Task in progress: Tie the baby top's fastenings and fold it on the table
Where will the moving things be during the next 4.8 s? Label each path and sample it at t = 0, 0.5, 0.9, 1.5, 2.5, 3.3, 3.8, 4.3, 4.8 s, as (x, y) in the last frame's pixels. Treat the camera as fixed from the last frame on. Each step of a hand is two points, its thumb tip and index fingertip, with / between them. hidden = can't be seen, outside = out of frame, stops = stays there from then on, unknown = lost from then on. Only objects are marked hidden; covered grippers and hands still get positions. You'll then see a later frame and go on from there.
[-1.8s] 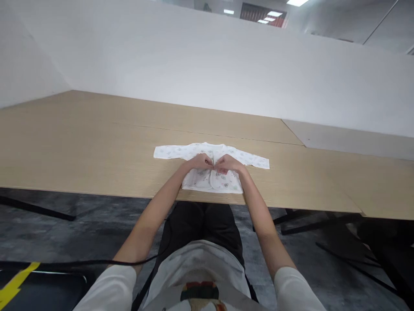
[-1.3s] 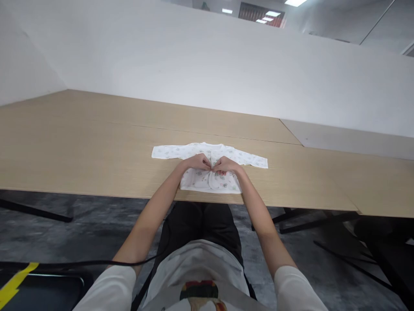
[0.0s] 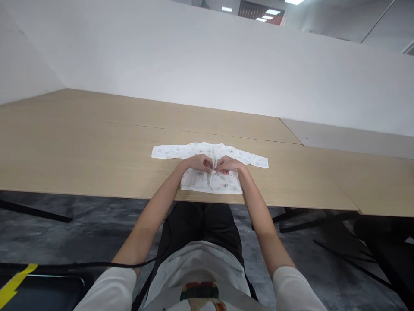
left hand: (211, 173)/(211, 170) (209, 167)/(210, 164) (203, 155)/(202, 149) (210, 149)/(212, 150) (210, 152)/(214, 149) (210, 149)/(213, 148) stops
right hand: (216, 172)/(220, 173) (218, 164)/(221, 165) (226, 157)/(228, 155) (212, 150)/(216, 152) (219, 152)/(217, 150) (215, 152)/(214, 152) (214, 150)/(215, 150) (214, 151)/(217, 154) (215, 150)/(219, 153)

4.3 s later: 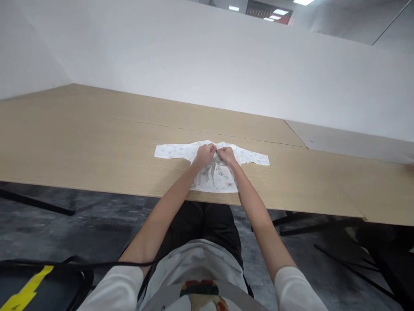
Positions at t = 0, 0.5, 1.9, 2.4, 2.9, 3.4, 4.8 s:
left hand: (214, 150)/(217, 150) (215, 148)/(217, 149) (208, 157)/(212, 160) (216, 158)/(217, 158) (214, 157)/(218, 156) (212, 156)/(216, 155) (210, 160)/(212, 162)
right hand: (217, 151)/(219, 154) (218, 150)/(222, 153) (211, 159)/(216, 162) (218, 158)/(220, 162) (220, 160)/(219, 161) stops

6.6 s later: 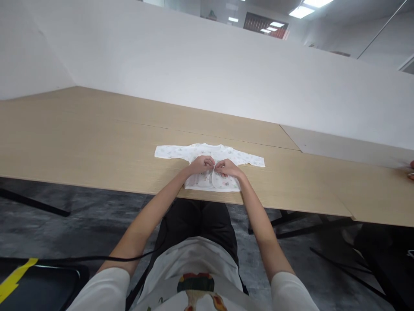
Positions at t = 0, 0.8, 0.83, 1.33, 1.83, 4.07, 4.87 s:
left hand: (213, 168)/(214, 166) (214, 170)/(215, 167) (214, 170)/(215, 167) (193, 147)/(192, 141) unknown
right hand: (216, 171)/(215, 172) (216, 170)/(219, 173) (215, 170)/(219, 173) (237, 154)/(238, 156) (255, 146)/(257, 146) (193, 202)/(191, 205) (187, 235)/(188, 243)

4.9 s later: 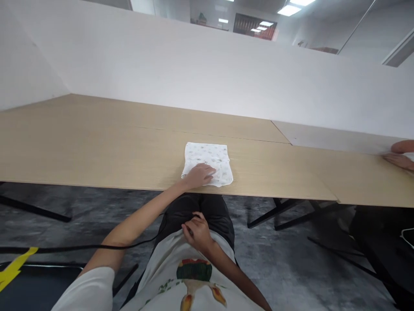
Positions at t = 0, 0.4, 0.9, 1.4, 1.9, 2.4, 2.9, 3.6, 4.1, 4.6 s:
white patterned baby top: (208, 163) (208, 164) (208, 164) (207, 167) (206, 156) (205, 155) (206, 156) stops
left hand: (213, 177)/(216, 172) (215, 174)/(217, 175) (183, 174)/(189, 172) (182, 172)/(189, 170) (186, 148)/(187, 143) (185, 149)/(186, 147) (181, 145)/(183, 145) (186, 150)/(186, 151) (187, 150)/(187, 150) (179, 143)/(184, 147)
right hand: (184, 225)/(185, 232) (184, 226)/(186, 233) (239, 182)/(236, 176) (236, 177)/(232, 175) (227, 152)/(226, 149) (226, 151)/(226, 149) (238, 148)/(236, 148) (225, 154)/(222, 152) (225, 153)/(223, 152) (234, 147)/(231, 150)

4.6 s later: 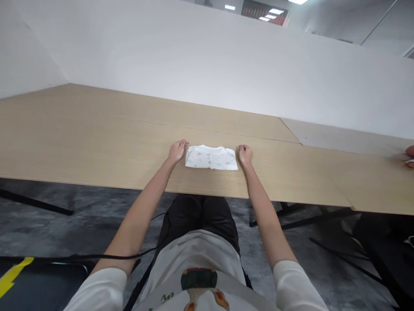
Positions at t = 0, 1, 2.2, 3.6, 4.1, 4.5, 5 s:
white patterned baby top: (211, 158) (230, 119) (212, 163) stops
left hand: (184, 139)/(189, 144) (190, 80)/(185, 75) (165, 141)/(165, 138) (214, 149)/(214, 150) (214, 153)/(212, 157) (213, 158)/(213, 158) (212, 158)/(213, 158)
right hand: (242, 146)/(238, 149) (284, 93)/(284, 99) (259, 151)/(256, 146) (217, 148)/(217, 145) (222, 146)/(223, 143) (218, 157)/(215, 155) (216, 157)/(219, 154)

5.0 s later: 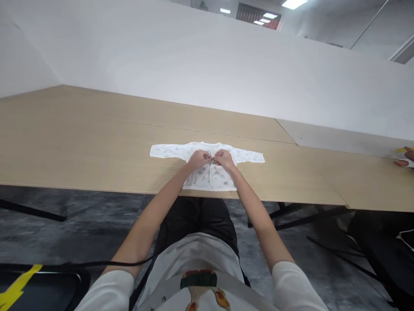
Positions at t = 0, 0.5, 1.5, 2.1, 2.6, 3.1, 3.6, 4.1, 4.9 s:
left hand: (210, 160)/(211, 159) (210, 161)/(212, 159) (211, 170)/(209, 169) (211, 171)/(210, 170) (210, 168)/(209, 169) (210, 167)/(209, 168) (211, 166)/(212, 167) (212, 160)/(209, 165) (210, 150)/(213, 149)
right hand: (213, 159)/(216, 155) (212, 157)/(214, 154) (214, 171)/(215, 172) (211, 171)/(216, 172) (214, 169)/(215, 170) (213, 169)/(216, 170) (213, 160)/(216, 166) (209, 151)/(214, 154) (216, 151)/(215, 150)

